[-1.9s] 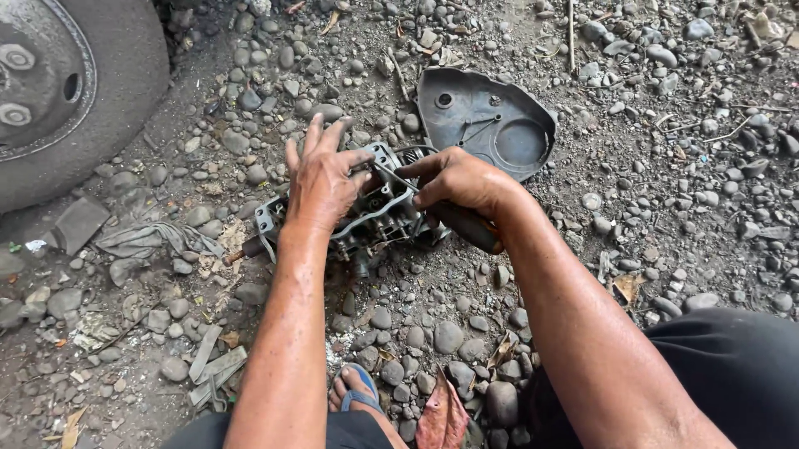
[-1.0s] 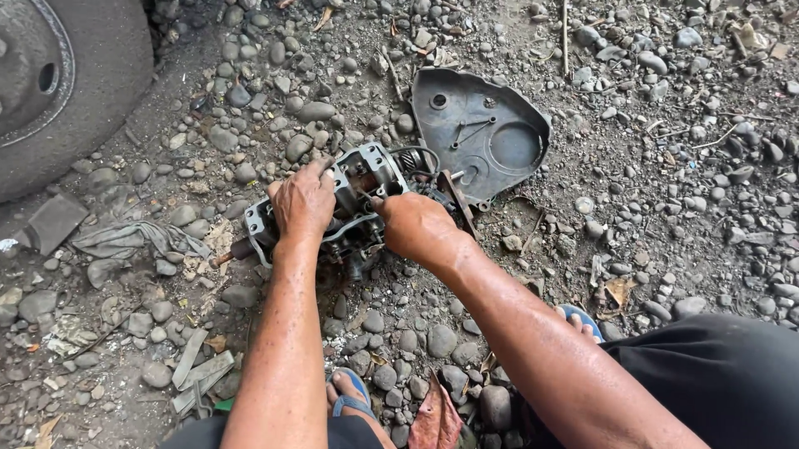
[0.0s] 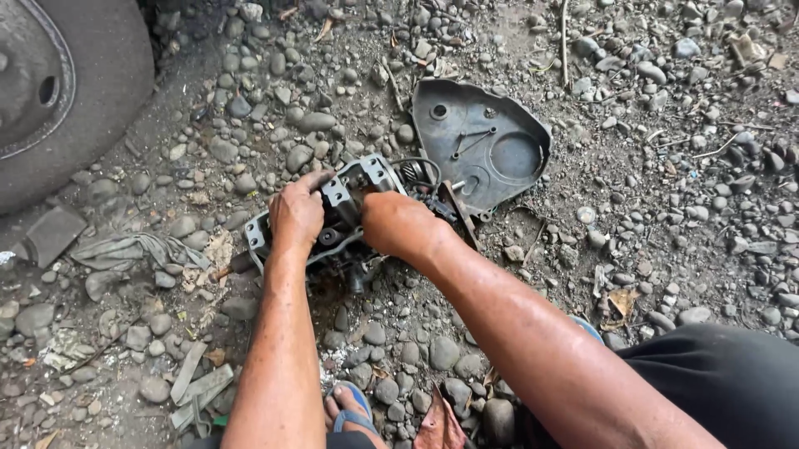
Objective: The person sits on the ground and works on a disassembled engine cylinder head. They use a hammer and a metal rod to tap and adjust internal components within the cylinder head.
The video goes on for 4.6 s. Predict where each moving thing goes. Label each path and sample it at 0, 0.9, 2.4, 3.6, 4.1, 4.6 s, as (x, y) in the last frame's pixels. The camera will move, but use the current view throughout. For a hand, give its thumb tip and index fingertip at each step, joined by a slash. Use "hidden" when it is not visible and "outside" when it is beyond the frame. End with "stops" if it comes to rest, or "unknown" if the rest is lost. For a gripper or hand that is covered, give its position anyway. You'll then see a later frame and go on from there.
screwdriver with dark orange handle: hidden hidden (413, 255) (415, 280) (414, 270) (415, 248)
right hand: (367, 227)/(370, 236) (363, 226)/(361, 223) (380, 234)/(361, 215) (381, 251)/(363, 227) (375, 247)/(354, 235) (372, 227)/(358, 222)

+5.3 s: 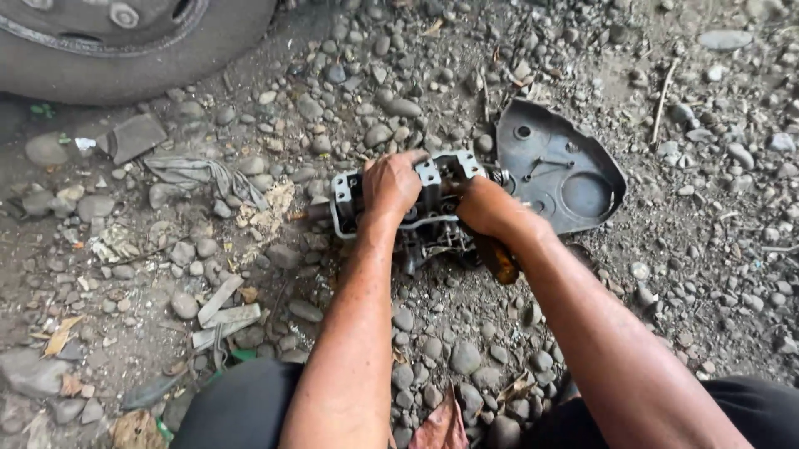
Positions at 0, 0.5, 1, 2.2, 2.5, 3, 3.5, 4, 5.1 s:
screwdriver with dark orange handle: (486, 243) (492, 262) (483, 275) (476, 279) (474, 270) (478, 281) (482, 280) (489, 277) (490, 279)
left hand: (404, 171)/(429, 154) (400, 171)/(427, 158) (405, 170)/(427, 155) (409, 169)/(423, 157) (409, 168)/(422, 158) (411, 169)/(425, 155) (414, 168)/(426, 156) (433, 168)/(428, 155) (436, 169)/(425, 155)
right hand: (448, 213)/(449, 206) (460, 220)/(444, 195) (453, 234)/(448, 207) (454, 232)/(438, 210) (452, 229)/(439, 200) (443, 238)/(444, 211) (451, 265)/(454, 227) (459, 249)/(460, 216) (457, 258)/(455, 212)

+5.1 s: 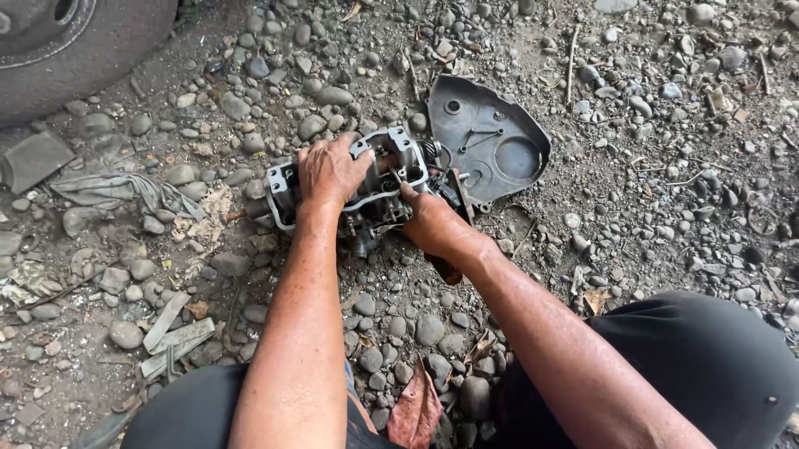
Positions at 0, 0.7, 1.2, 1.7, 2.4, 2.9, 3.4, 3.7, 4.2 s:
screwdriver with dark orange handle: (436, 247) (428, 251) (432, 253) hidden hidden hidden (426, 251) (415, 257) (408, 248)
left hand: (371, 150)/(358, 139) (366, 145)/(366, 134) (374, 168)/(387, 158) stops
right hand: (400, 231)/(393, 188) (405, 225)/(404, 188) (404, 219)/(400, 184) (409, 216)/(400, 184) (409, 214)/(397, 182) (406, 209)/(395, 176) (404, 216)/(397, 183) (397, 218)/(397, 186) (392, 203)/(400, 171)

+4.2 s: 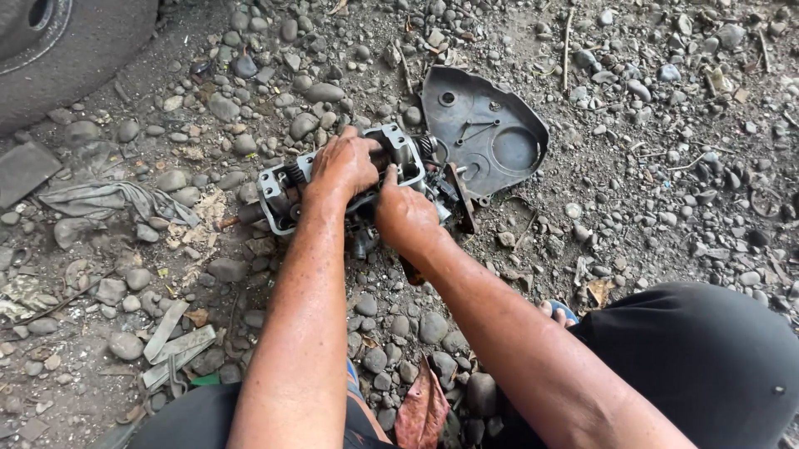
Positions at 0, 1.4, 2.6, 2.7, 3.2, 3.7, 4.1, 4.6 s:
screwdriver with dark orange handle: (407, 248) (424, 244) (433, 234) (428, 240) (422, 236) (412, 249) stops
right hand: (388, 203)/(395, 170) (384, 199)/(387, 157) (403, 199)/(381, 174) (399, 208)/(374, 182) (402, 197)/(388, 170) (390, 207)/(378, 170) (386, 206)/(374, 182) (390, 212)/(382, 175)

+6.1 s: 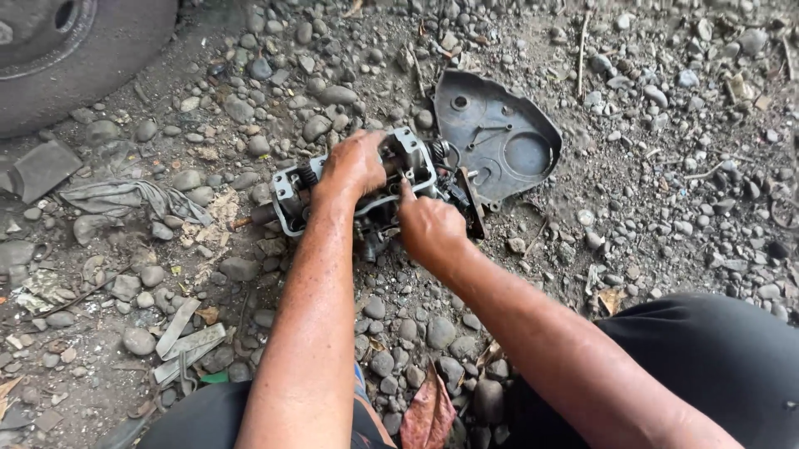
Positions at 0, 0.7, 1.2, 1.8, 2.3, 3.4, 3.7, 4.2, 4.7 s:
screwdriver with dark orange handle: hidden (418, 237) (417, 244) (432, 249) (419, 255) (416, 259) (433, 254) (435, 244) (438, 249)
right hand: (415, 228)/(410, 189) (407, 215)/(390, 183) (402, 202)/(393, 191) (412, 212)/(403, 178) (401, 213)/(407, 179) (403, 216)/(408, 182) (405, 201)/(403, 166) (407, 206)/(404, 175) (413, 216)/(405, 178)

